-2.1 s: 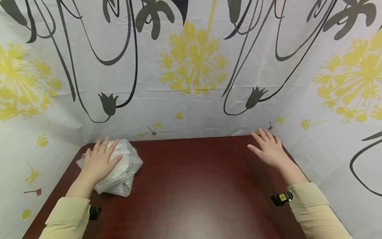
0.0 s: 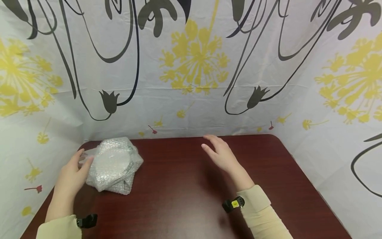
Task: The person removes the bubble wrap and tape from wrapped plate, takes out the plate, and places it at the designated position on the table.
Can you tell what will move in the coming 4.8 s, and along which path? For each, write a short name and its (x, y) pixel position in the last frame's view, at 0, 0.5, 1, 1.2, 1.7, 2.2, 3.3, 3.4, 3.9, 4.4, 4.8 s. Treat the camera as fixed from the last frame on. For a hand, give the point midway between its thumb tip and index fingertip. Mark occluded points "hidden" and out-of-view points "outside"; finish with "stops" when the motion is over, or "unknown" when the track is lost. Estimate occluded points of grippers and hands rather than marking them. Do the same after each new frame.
left hand: (90, 153) (78, 159) (77, 164) (77, 166) (77, 169) (81, 171) (84, 171) stops
right hand: (206, 141) (195, 146) (185, 148) (180, 149) (169, 149) (162, 151) (150, 155) (149, 156) (145, 157) stops

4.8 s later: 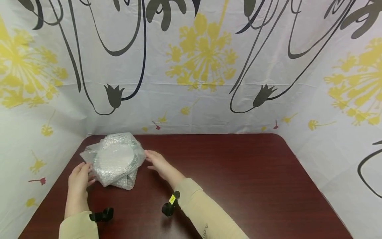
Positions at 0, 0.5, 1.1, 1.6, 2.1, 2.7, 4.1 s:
white plate with teal lettered rim: (116, 158) (118, 161) (118, 163) (120, 164) (122, 163) (129, 158) (164, 157)
clear bubble wrap sheet: (115, 159) (116, 162) (117, 164) (119, 165) (121, 164) (127, 159) (164, 159)
left hand: (89, 163) (89, 167) (92, 170) (96, 171) (99, 171) (106, 167) (142, 166)
right hand: (148, 151) (149, 153) (148, 154) (149, 156) (151, 155) (158, 152) (196, 154)

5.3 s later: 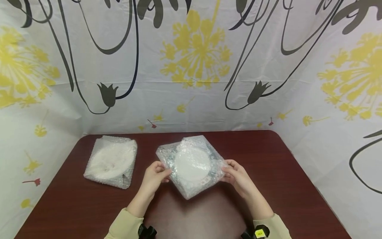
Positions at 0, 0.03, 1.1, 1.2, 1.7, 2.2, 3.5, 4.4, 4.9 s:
white plate with teal lettered rim: (192, 165) (193, 165) (196, 174) stops
clear bubble wrap sheet: (192, 167) (192, 167) (195, 175) stops
left hand: (172, 170) (172, 170) (177, 175) (177, 176) (177, 176) (177, 174) (179, 172) (182, 176) (182, 176)
right hand: (225, 166) (225, 166) (226, 178) (226, 178) (226, 180) (225, 176) (203, 174) (199, 180) (196, 180)

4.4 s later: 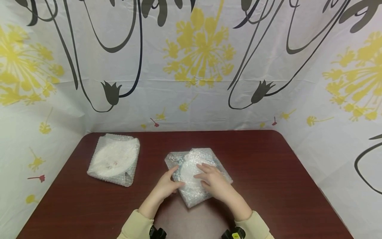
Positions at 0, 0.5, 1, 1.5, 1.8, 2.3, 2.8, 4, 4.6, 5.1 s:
right hand: (202, 180) (198, 179) (197, 177) (206, 167) (207, 166) (220, 158) (230, 156) (245, 164) (243, 168) (239, 170)

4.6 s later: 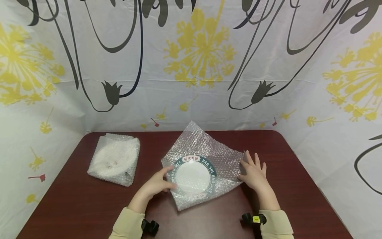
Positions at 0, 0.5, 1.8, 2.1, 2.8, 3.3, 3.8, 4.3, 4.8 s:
clear bubble wrap sheet: (200, 170) (200, 170) (200, 171) (200, 174) (200, 180) (200, 180) (199, 180) (196, 182) (194, 182)
left hand: (179, 176) (179, 176) (177, 170) (176, 170) (171, 162) (170, 161) (165, 160) (158, 161) (155, 174)
right hand: (243, 168) (239, 171) (235, 181) stops

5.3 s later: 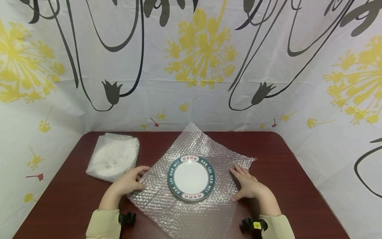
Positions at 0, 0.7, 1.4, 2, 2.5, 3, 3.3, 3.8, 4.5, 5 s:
white plate with teal lettered rim: (191, 177) (191, 177) (191, 177) (191, 177) (190, 178) (191, 179) (190, 180) (190, 180) (204, 162) (228, 148)

